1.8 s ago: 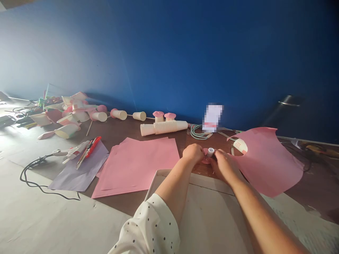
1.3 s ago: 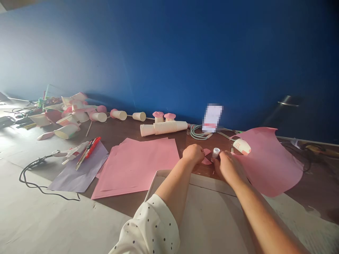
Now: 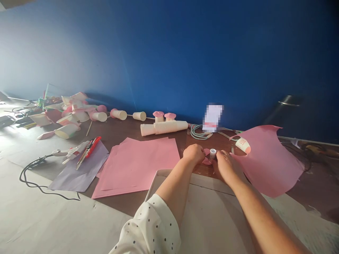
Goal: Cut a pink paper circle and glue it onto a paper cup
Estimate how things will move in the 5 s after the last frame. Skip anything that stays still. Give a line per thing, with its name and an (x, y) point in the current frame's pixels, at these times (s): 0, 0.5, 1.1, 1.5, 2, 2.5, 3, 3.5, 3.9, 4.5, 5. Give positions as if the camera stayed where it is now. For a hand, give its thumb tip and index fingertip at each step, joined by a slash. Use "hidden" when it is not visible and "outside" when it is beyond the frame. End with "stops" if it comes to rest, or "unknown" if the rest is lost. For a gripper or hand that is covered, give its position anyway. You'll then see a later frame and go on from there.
white glue stick: (212, 154) (216, 153) (212, 155) (218, 152) (209, 154) (213, 153) (210, 152) (217, 152) (211, 152) (219, 151) (216, 152)
right hand: (215, 159)/(214, 158) (215, 157)/(216, 155) (220, 159)/(214, 158) (215, 155)/(216, 152) (211, 157)/(206, 152) (213, 156)/(210, 152) (210, 156)/(209, 153) (212, 154)/(215, 153) (209, 156)/(210, 154) (213, 152)/(217, 155) (212, 156)/(215, 156)

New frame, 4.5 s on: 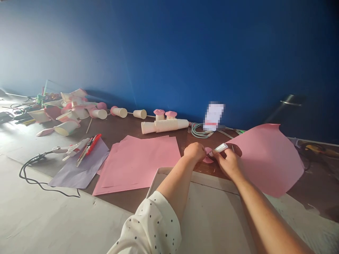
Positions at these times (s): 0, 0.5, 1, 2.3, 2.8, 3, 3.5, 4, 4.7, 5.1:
white glue stick: (219, 150) (217, 151) (218, 151) (217, 150) (214, 151) (215, 150) (216, 151) (210, 149) (212, 150) (214, 151)

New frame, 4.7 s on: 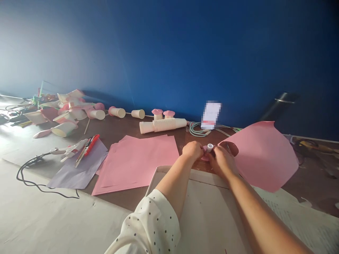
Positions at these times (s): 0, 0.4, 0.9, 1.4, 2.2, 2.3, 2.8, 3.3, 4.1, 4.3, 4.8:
white glue stick: (209, 148) (211, 149) (212, 150) (210, 153) (213, 153) (214, 152) (215, 150) (212, 150) (216, 149) stops
right hand: (209, 153)/(209, 152) (212, 153)/(212, 152) (213, 155)/(213, 153) (214, 155)/(214, 156) (214, 156)/(216, 155) (214, 155)/(216, 154) (213, 153)/(215, 152) stops

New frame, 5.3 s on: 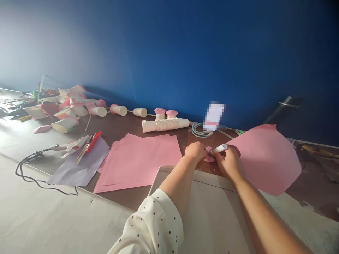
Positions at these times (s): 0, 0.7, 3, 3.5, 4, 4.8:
pink paper circle: (209, 155) (208, 155) (208, 155) (209, 155) (209, 151) (212, 144)
left hand: (209, 152)/(206, 154) (206, 153)/(206, 153) (207, 152)/(206, 153) (208, 151)/(206, 154) (207, 145)/(205, 150) (207, 141)/(209, 140)

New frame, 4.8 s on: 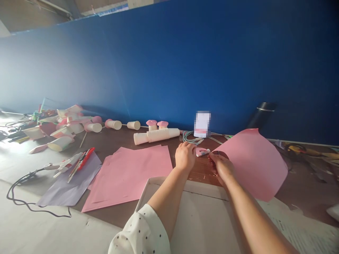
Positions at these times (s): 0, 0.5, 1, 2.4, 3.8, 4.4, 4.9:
pink paper circle: (200, 152) (199, 151) (199, 151) (203, 146) (205, 148) stops
left hand: (195, 149)/(197, 148) (192, 154)/(194, 149) (192, 155)/(194, 150) (203, 147)/(198, 151) (204, 149)/(201, 152) (204, 149)/(201, 153) (209, 155)/(205, 152)
right hand: (209, 152)/(208, 157) (205, 156)/(205, 146) (203, 155)/(200, 149) (209, 149)/(208, 153) (205, 152)/(206, 154) (205, 152)/(207, 154) (208, 152)/(209, 154)

